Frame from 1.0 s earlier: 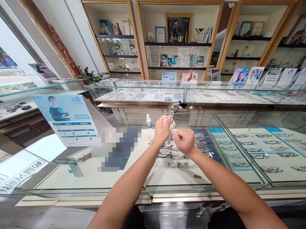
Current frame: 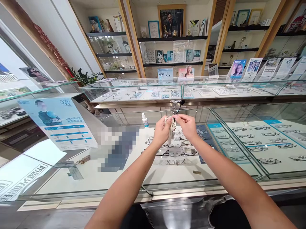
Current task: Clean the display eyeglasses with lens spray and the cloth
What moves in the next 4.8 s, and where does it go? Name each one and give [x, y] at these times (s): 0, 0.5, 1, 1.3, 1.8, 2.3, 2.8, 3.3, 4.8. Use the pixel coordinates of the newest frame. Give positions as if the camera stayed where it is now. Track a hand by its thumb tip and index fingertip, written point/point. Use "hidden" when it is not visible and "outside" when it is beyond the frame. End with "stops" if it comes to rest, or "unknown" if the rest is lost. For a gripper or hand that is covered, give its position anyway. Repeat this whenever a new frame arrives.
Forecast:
black-framed eyeglasses: [175, 112] [176, 112] [176, 113] [178, 112] [173, 117] [172, 118] [171, 120] [172, 124] [174, 125]
cream cleaning cloth: [171, 126] [173, 125] [175, 130] [172, 128] [165, 124] [165, 124] [164, 126] [167, 126] [168, 122]
left hand: [173, 117]/[170, 125] [179, 121]/[176, 122] [174, 117]/[173, 124] [171, 115]/[172, 120] [163, 111]/[163, 114] [163, 111]/[164, 113] [164, 112]/[163, 114] [168, 113]/[170, 118] [172, 121]/[171, 117]
right hand: [173, 116]/[171, 118] [176, 114]/[173, 117] [175, 114]/[173, 117] [179, 112]/[177, 114] [173, 120]/[173, 123] [172, 121]/[172, 124] [170, 125]/[170, 128] [169, 125]/[170, 128] [172, 122]/[174, 126]

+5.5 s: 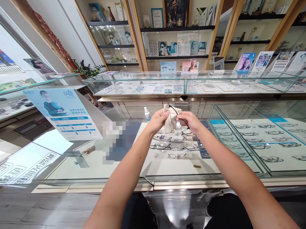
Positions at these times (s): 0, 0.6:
left hand: [172, 112]/[174, 113] [166, 105]/[168, 113]

